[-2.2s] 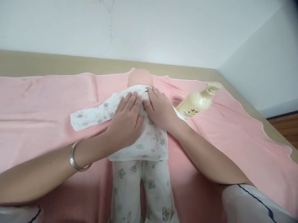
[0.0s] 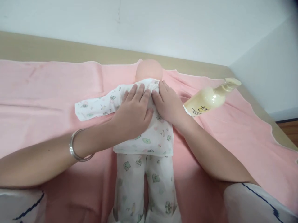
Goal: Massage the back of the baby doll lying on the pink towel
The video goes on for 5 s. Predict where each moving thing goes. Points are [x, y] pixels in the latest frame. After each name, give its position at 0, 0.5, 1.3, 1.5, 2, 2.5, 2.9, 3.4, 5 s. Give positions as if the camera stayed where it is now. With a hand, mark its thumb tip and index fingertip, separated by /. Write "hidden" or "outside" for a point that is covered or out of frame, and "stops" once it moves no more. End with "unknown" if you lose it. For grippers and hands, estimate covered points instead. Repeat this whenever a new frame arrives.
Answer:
left hand: [150, 108]/[149, 90] [146, 94]/[142, 83] [146, 99]/[147, 92] [145, 93]/[142, 86] [146, 95]/[146, 96] [147, 101]/[148, 91] [144, 91]/[142, 83] [146, 94]/[144, 85] [145, 95]/[145, 98]
right hand: [155, 88]/[154, 83] [151, 99]/[154, 87] [151, 92]/[152, 91] [151, 99]/[152, 91] [151, 94]/[153, 93] [151, 92]/[152, 87] [148, 98]/[151, 88] [151, 93]/[152, 88] [149, 96]/[154, 84]

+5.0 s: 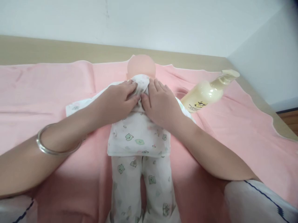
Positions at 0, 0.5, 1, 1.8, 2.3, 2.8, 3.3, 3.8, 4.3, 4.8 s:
left hand: [138, 94]/[139, 97] [136, 90]/[134, 81] [135, 93]/[136, 85] [136, 98]/[141, 87] [136, 92]/[135, 85] [136, 89]/[141, 85] [135, 89]/[136, 80] [137, 96]/[142, 87] [137, 100]/[145, 94] [135, 90]/[136, 92]
right hand: [142, 95]/[147, 81] [140, 97]/[142, 81] [139, 100]/[141, 82] [144, 97]/[145, 83] [142, 95]/[141, 84] [141, 97]/[142, 83] [144, 93]/[145, 79] [142, 97]/[143, 85] [146, 91]/[145, 85] [142, 99]/[143, 85]

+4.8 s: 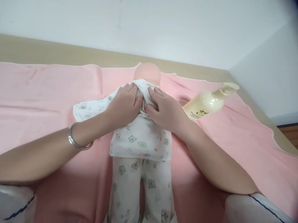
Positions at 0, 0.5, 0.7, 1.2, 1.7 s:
left hand: [141, 94]/[141, 96] [139, 96]/[144, 97] [141, 96]/[142, 89] [143, 100]/[141, 90] [143, 99]/[141, 89]
right hand: [147, 103]/[148, 90] [143, 108]/[148, 91] [143, 103]/[149, 87] [146, 100]/[153, 84] [149, 99]/[151, 85]

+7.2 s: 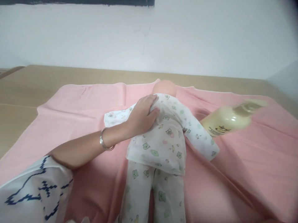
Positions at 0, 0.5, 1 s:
left hand: [158, 107]/[160, 97] [225, 76]/[254, 93] [219, 81]/[245, 90]

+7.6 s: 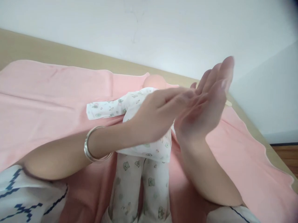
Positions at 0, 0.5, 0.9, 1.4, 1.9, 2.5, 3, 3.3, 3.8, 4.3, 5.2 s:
baby doll in white patterned pajamas: [145, 146] [145, 140] [145, 139] stops
left hand: [185, 89]/[195, 107] [152, 95]/[159, 96] [147, 101]/[155, 98] [143, 102]/[149, 96] [144, 102]/[149, 96] [144, 102]/[149, 96] [144, 102]/[150, 96] [143, 102]/[149, 97] [143, 102]/[149, 97] [144, 101]/[149, 96] [148, 105]/[149, 95]
right hand: [204, 94]/[243, 53] [161, 97]/[153, 91] [155, 105]/[148, 95] [144, 123]/[144, 106] [145, 120]/[147, 104] [151, 114]/[155, 101] [153, 104]/[159, 92] [143, 123]/[143, 107] [144, 122]/[147, 105] [152, 107]/[158, 94] [150, 113]/[157, 98]

